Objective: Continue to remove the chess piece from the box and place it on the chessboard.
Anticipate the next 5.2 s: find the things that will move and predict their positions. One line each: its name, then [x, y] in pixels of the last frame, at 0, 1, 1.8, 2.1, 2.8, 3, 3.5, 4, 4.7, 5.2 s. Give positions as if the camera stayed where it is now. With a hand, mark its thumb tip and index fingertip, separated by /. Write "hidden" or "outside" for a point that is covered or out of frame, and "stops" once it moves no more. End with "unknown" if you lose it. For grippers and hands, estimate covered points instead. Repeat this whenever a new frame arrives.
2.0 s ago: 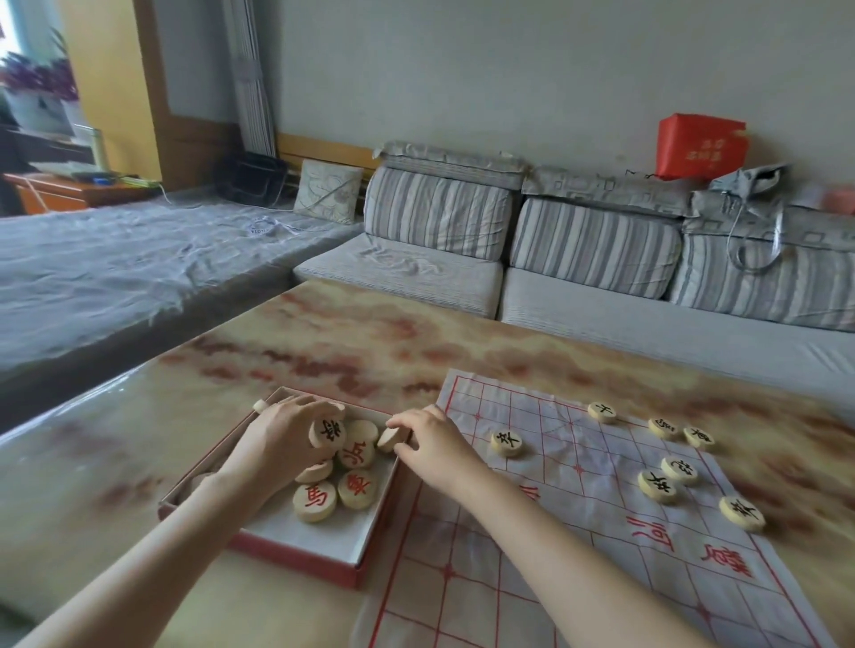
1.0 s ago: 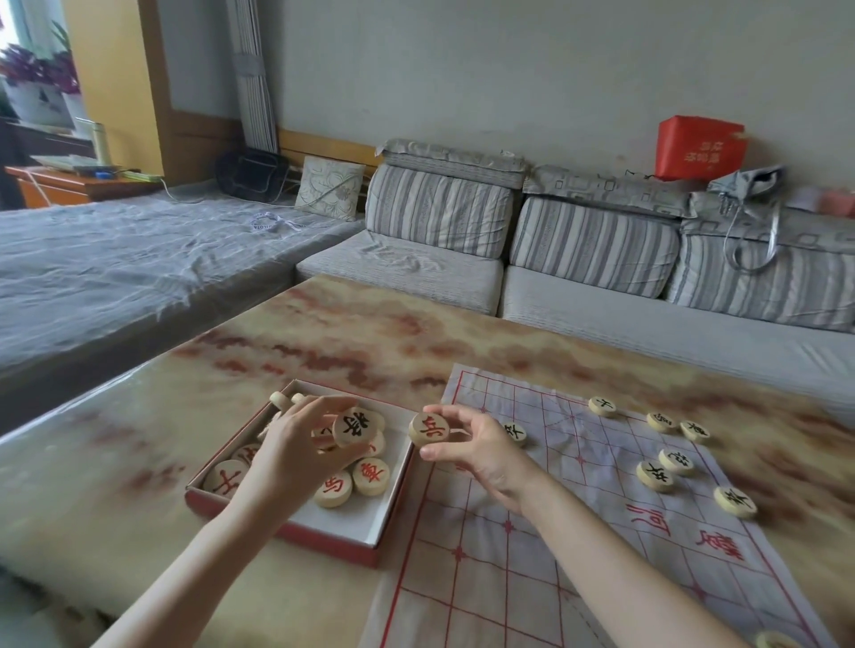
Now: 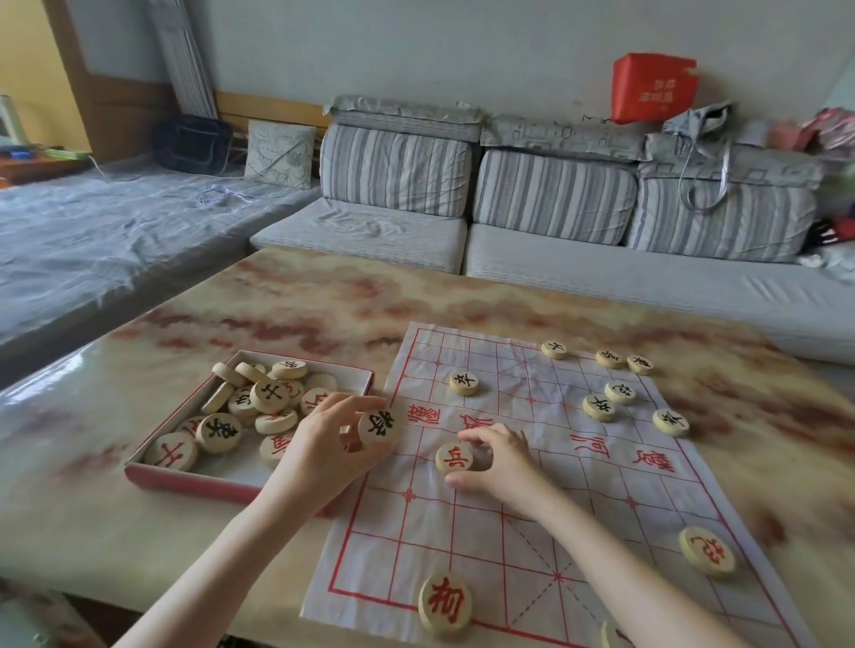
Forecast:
black general (将) chess piece: [378, 426] [522, 341] stops
black advisor (士) chess piece: [270, 394] [270, 394] [270, 394] [270, 394] [273, 393] [269, 389] [185, 365] [195, 373] [418, 377] [534, 377]
black elephant (象) chess piece: [219, 432] [219, 432] [219, 432] [219, 432] [219, 432] [219, 432] [221, 429] [257, 411] [478, 385] [605, 368]
left hand: [392, 445]/[391, 403] [530, 346]/[518, 327] [494, 333]/[490, 323] [407, 353]/[417, 341] [272, 409]/[286, 373] [275, 406]/[284, 366] [204, 390]/[197, 346] [214, 398]/[206, 353] [431, 398]/[426, 353] [544, 394]/[538, 358]
right hand: [443, 473]/[456, 430] [580, 370]/[572, 354] [558, 379]/[549, 365] [492, 385]/[484, 367] [353, 407]/[347, 386] [343, 413]/[337, 391] [212, 446]/[216, 405] [235, 431]/[251, 392] [466, 400]/[474, 364] [596, 379]/[602, 353]

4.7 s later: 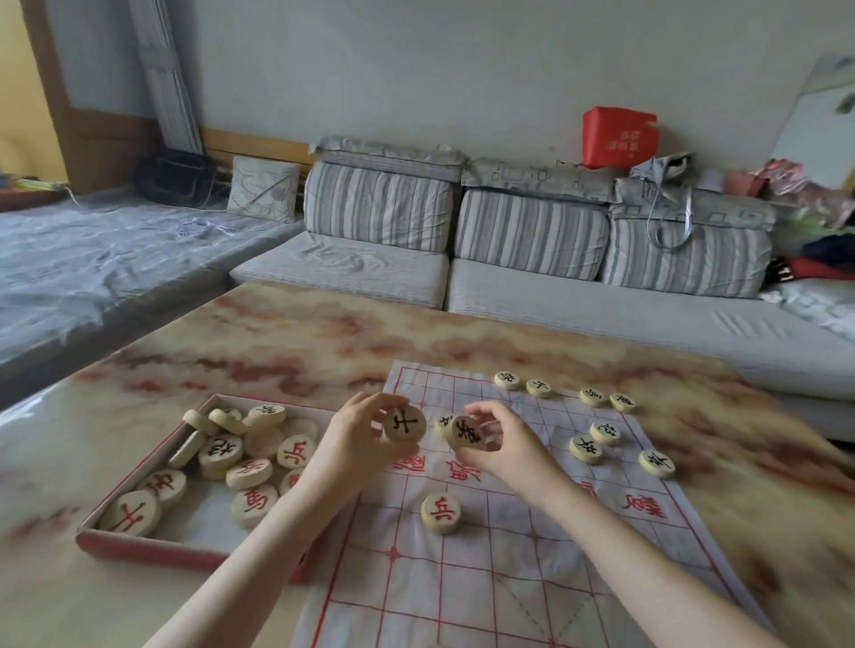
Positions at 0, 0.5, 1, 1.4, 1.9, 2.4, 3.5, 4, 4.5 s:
black advisor (士) chess piece: [403, 425] [521, 421] [502, 422] [508, 424] [517, 424] [484, 378] stops
black elephant (象) chess piece: [465, 432] [590, 409] [568, 390] stops
left hand: [417, 447]/[412, 399] [531, 438]/[524, 400] [510, 437]/[506, 402] [519, 437]/[512, 403] [529, 437]/[520, 403] [492, 391]/[478, 361] [476, 382]/[477, 371] [324, 406]/[336, 394] [242, 472]/[247, 449]
right hand: [453, 448]/[461, 409] [582, 420]/[586, 393] [558, 386]/[567, 378] [559, 388]/[566, 374] [574, 405]/[567, 391] [582, 406]/[573, 392] [542, 417]/[532, 401] [448, 441]/[434, 425] [299, 475]/[292, 448]

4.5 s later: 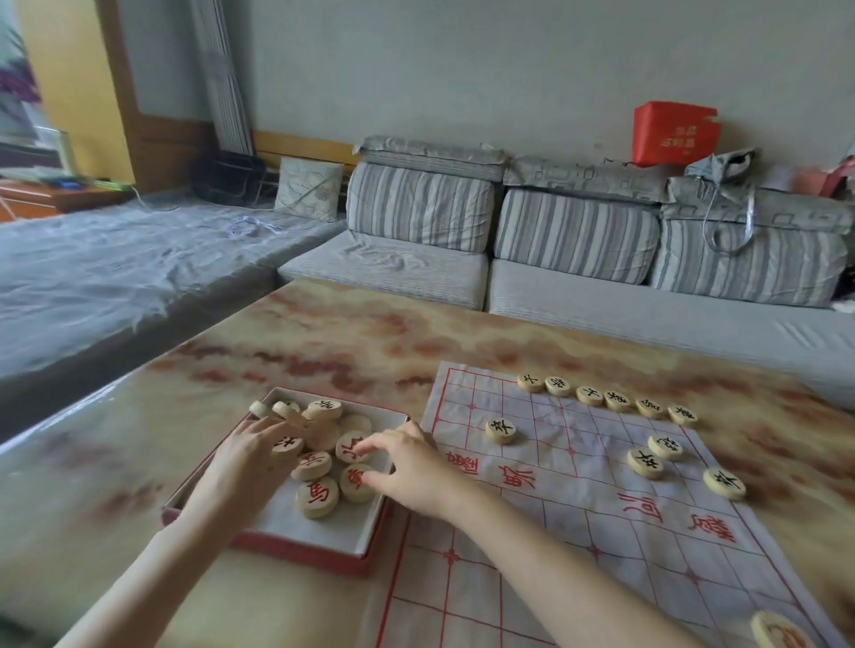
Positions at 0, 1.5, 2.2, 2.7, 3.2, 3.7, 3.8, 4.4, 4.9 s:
black horse (馬) chess piece: hidden [300, 433] [382, 436] [481, 446] [505, 425] [469, 385] [469, 379] [472, 366] [476, 370]
black elephant (象) chess piece: hidden [340, 444] [436, 442] [533, 456] [573, 451] [515, 377] [508, 372] stops
left hand: [305, 464]/[309, 442] [311, 433]/[306, 406] [395, 462]/[390, 417] [497, 468]/[485, 426] [521, 439]/[509, 407] [482, 395]/[471, 370] [479, 390]/[468, 366] [483, 372]/[468, 354] [476, 364]/[460, 349]
right hand: [361, 471]/[352, 444] [327, 451]/[340, 408] [424, 455]/[431, 420] [526, 468]/[531, 434] [570, 463]/[573, 430] [513, 379]/[518, 359] [507, 374]/[513, 354] [509, 374]/[509, 358] [516, 388]/[510, 369]

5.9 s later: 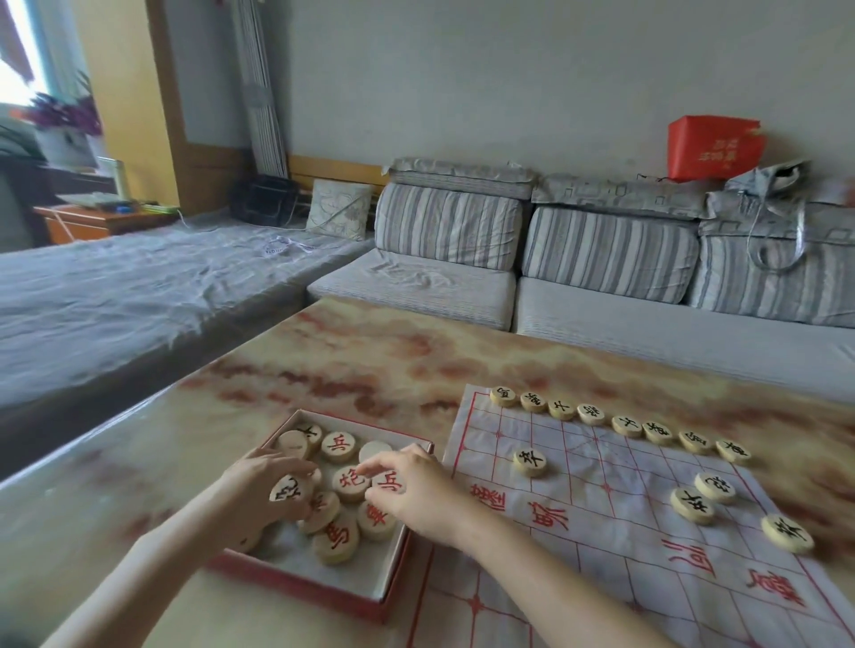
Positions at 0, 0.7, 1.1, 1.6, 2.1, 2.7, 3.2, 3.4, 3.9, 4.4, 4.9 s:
black cannon (炮) chess piece: [290, 490] [229, 467] [234, 477] [307, 463] [440, 459] [497, 446] [495, 425] stops
black soldier (卒) chess piece: [269, 474] [269, 474] [276, 475] [375, 458] [530, 465] [613, 478] [605, 479] stops
left hand: [317, 517]/[317, 470] [249, 486]/[241, 442] [254, 493]/[249, 456] [333, 480]/[319, 441] [459, 470]/[449, 441] [517, 446]/[501, 425] [509, 425]/[497, 410] [513, 433]/[496, 412] [404, 433]/[412, 425] [266, 465]/[282, 456] [307, 449]/[312, 426]
right hand: [365, 486]/[350, 467] [283, 483]/[273, 445] [270, 490]/[267, 450] [360, 475]/[368, 433] [514, 485]/[524, 443] [594, 490]/[610, 462] [590, 473]/[594, 449] [592, 472]/[591, 450] [522, 471]/[513, 450] [366, 490]/[357, 457] [369, 448]/[363, 435]

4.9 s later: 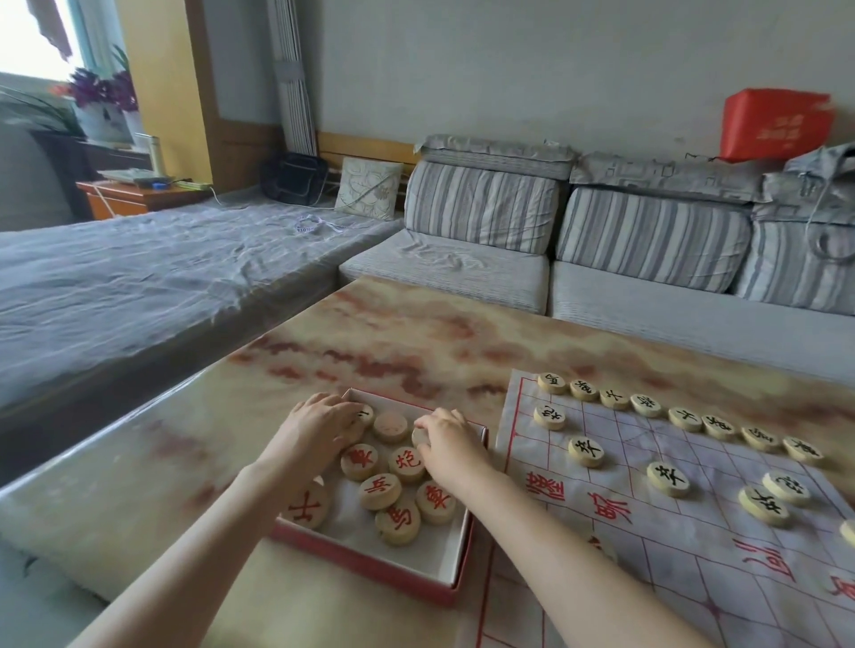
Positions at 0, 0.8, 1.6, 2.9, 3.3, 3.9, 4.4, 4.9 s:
black chariot (車) chess piece: [352, 440] [367, 463] [390, 443] [462, 455] [487, 429] [515, 369] [520, 371] [521, 373]
red soldier (兵) chess piece: [422, 436] [428, 437] [466, 432] [511, 517] stops
left hand: [365, 429]/[366, 406] [369, 478]/[381, 450] [410, 471]/[406, 424] [481, 487]/[476, 433] [506, 452]/[494, 406] [525, 378]/[515, 353] [534, 380]/[512, 353] [433, 379]/[443, 367]
right hand: [425, 431]/[416, 417] [434, 423]/[428, 408] [457, 448]/[465, 413] [494, 531]/[501, 488] [526, 487]/[530, 456] [581, 435]/[564, 420] [567, 443]/[553, 430] [507, 438]/[491, 418]

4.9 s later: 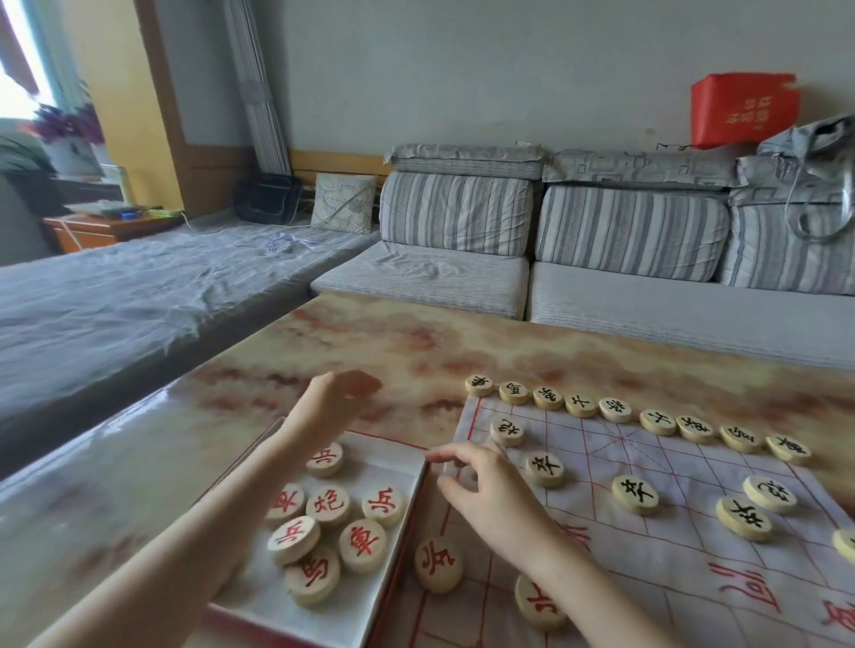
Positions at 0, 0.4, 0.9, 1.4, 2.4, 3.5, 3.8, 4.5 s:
black soldier (卒) chess piece: [286, 448] [286, 448] [290, 460] [293, 462] [469, 434] [463, 449] stops
red soldier (兵) chess piece: [325, 458] [325, 458] [325, 458] [329, 460] [551, 487] [698, 647] outside outside
left hand: [369, 401]/[381, 386] [270, 469]/[304, 434] [292, 465]/[302, 431] [307, 471]/[307, 437] [479, 443]/[468, 427] [525, 545]/[534, 514] [491, 559]/[509, 534] [239, 597]/[262, 551]
right hand: [435, 466]/[418, 444] [366, 480]/[348, 454] [345, 497]/[328, 472] [331, 459]/[335, 440] [525, 501]/[532, 466] outside/[662, 592] outside/[662, 590] [373, 599]/[365, 541]

